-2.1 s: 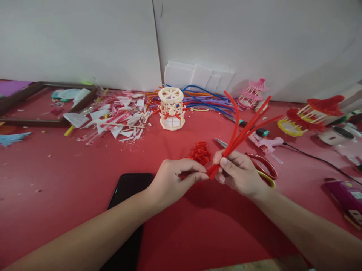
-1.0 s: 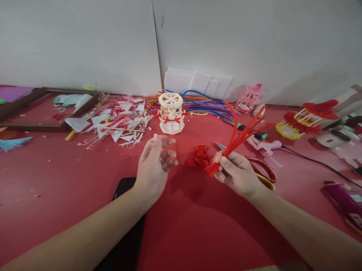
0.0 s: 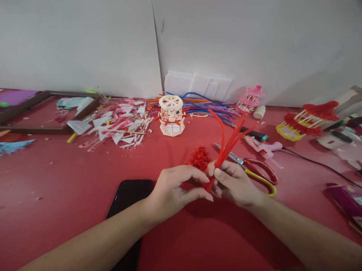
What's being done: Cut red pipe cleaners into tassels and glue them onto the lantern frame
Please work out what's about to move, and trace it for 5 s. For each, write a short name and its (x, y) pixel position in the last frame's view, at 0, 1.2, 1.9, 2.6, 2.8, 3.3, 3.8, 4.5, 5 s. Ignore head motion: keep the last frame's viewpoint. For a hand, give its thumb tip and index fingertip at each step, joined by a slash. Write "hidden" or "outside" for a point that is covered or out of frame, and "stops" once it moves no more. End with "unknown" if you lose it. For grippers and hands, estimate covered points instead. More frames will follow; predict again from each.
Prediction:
bunch of red pipe cleaners: (228, 149) (228, 146) (226, 148) (231, 149) (235, 150) (245, 145) (244, 148) (189, 126) (192, 128)
left hand: (213, 198)/(207, 186) (214, 190)/(210, 174) (214, 191)/(208, 177) (209, 184)/(204, 176) (213, 189)/(208, 175) (210, 185)/(211, 183) (203, 179)/(214, 183) (201, 167)/(200, 170) (204, 169)/(204, 179)
right hand: (214, 171)/(210, 176) (215, 164)/(210, 167) (215, 166)/(210, 169) (214, 164)/(210, 168) (212, 165)/(209, 169) (207, 169)/(205, 175) (204, 170)/(201, 177) (199, 178)/(199, 178) (198, 176)/(198, 184)

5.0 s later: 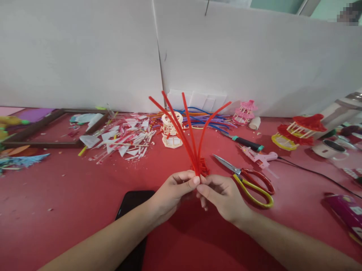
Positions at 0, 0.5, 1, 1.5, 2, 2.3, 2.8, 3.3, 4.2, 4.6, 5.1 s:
bunch of red pipe cleaners: (192, 142) (190, 146) (174, 152) (167, 145) (178, 141) (183, 140) (185, 144) (189, 148) (191, 150) (191, 149) (185, 148)
left hand: (203, 179)/(204, 189) (201, 179)/(201, 182) (201, 177)/(199, 183) (192, 168)/(190, 173) (203, 178)/(204, 176) (203, 178)/(204, 176) (202, 177)/(202, 177) (201, 179)/(200, 175) (203, 180)/(196, 164) (207, 183)/(197, 166) (204, 181)/(195, 166)
right hand: (198, 186)/(199, 194) (195, 189)/(198, 197) (206, 189)/(202, 190) (204, 202)/(204, 208) (203, 180)/(206, 186) (202, 183)/(204, 189) (203, 187)/(197, 174) (204, 192)/(198, 178) (203, 193)/(196, 177) (202, 192)/(201, 181) (200, 189)/(199, 196)

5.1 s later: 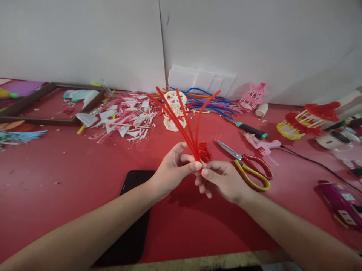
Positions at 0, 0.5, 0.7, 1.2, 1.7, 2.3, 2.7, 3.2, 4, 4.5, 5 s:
bunch of red pipe cleaners: (187, 131) (195, 130) (196, 127) (201, 123) (202, 123) (197, 126) (198, 125) (204, 125) (213, 135) (215, 139) (216, 141)
scissors with red and yellow handles: (243, 160) (243, 160) (243, 160) (243, 160) (243, 160) (243, 160) (243, 160) (244, 160) (255, 187) (253, 188) (252, 188)
left hand: (205, 164)/(196, 150) (204, 162)/(188, 160) (204, 163)/(196, 161) (202, 161)/(198, 160) (203, 163)/(204, 159) (204, 163)/(202, 156) (206, 165)/(204, 157) (204, 167)/(208, 159) (208, 176)/(212, 167) (210, 182)/(215, 171) (210, 183)/(216, 172)
right hand: (201, 171)/(198, 178) (199, 169)/(200, 176) (199, 169)/(201, 177) (200, 170)/(198, 172) (200, 168)/(201, 177) (202, 169)/(202, 173) (203, 170)/(206, 172) (255, 171)/(257, 171) (254, 203)/(265, 195) (257, 211)/(266, 197) (254, 207)/(262, 196)

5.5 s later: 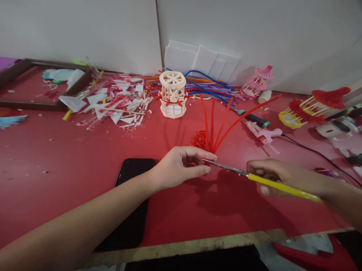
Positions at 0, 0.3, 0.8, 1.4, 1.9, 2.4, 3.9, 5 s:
bunch of red pipe cleaners: (217, 128) (216, 128) (220, 127) (224, 124) (219, 124) (190, 105) (189, 107) (211, 111)
scissors with red and yellow handles: (251, 176) (251, 177) (250, 177) (248, 180) (247, 179) (247, 153) (245, 150) (245, 150)
left hand: (210, 172)/(215, 160) (211, 173)/(215, 161) (210, 172)/(215, 161) (210, 173)/(216, 163) (209, 171)/(214, 158) (194, 148)/(196, 137) (196, 152)/(198, 135) (203, 153)/(209, 148)
right hand: (255, 196)/(258, 184) (253, 196)/(262, 185) (251, 194)/(261, 187) (245, 200)/(259, 194) (242, 195)/(257, 192) (248, 162)/(250, 165) (205, 149)/(198, 147) (200, 180)/(197, 161)

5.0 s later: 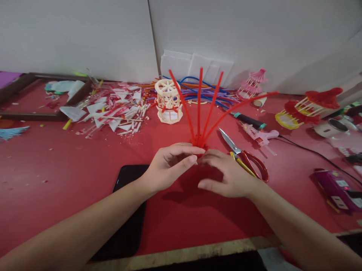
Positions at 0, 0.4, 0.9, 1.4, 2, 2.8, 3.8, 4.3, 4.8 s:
bunch of red pipe cleaners: (205, 117) (227, 134) (238, 135) (224, 142) (181, 123) (184, 119) (180, 123) (188, 121) (189, 121)
left hand: (198, 158)/(204, 153) (207, 183)/(210, 176) (202, 160)/(199, 160) (206, 186)/(202, 184) (199, 156)/(194, 158) (196, 155)/(201, 155) (199, 157)/(198, 153) (196, 153)/(168, 120) (200, 155)/(190, 153)
right hand: (196, 185)/(194, 165) (210, 164)/(200, 160) (204, 156)/(203, 157) (201, 176)/(197, 174) (197, 165)/(195, 161) (196, 160)/(208, 155) (199, 166)/(193, 166) (197, 159)/(208, 156) (194, 163)/(205, 154)

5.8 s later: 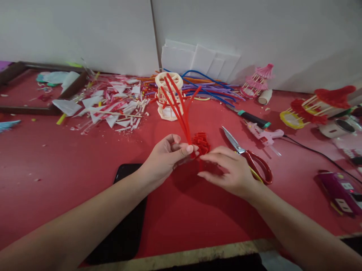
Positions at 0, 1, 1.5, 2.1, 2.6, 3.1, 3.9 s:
bunch of red pipe cleaners: (182, 117) (197, 121) (199, 118) (200, 113) (206, 118) (217, 125) (216, 130)
scissors with red and yellow handles: (244, 154) (244, 154) (244, 154) (244, 155) (252, 163) (260, 186) (250, 185)
left hand: (196, 149)/(179, 145) (205, 161)/(183, 152) (205, 159)/(183, 151) (200, 155)/(188, 146) (203, 162)/(189, 153) (207, 173)/(183, 161) (206, 172)/(193, 161)
right hand: (200, 174)/(201, 160) (199, 170)/(199, 158) (202, 167)/(200, 157) (248, 166)/(261, 170) (259, 171)/(268, 173) (261, 207)/(255, 188) (251, 203)/(252, 184)

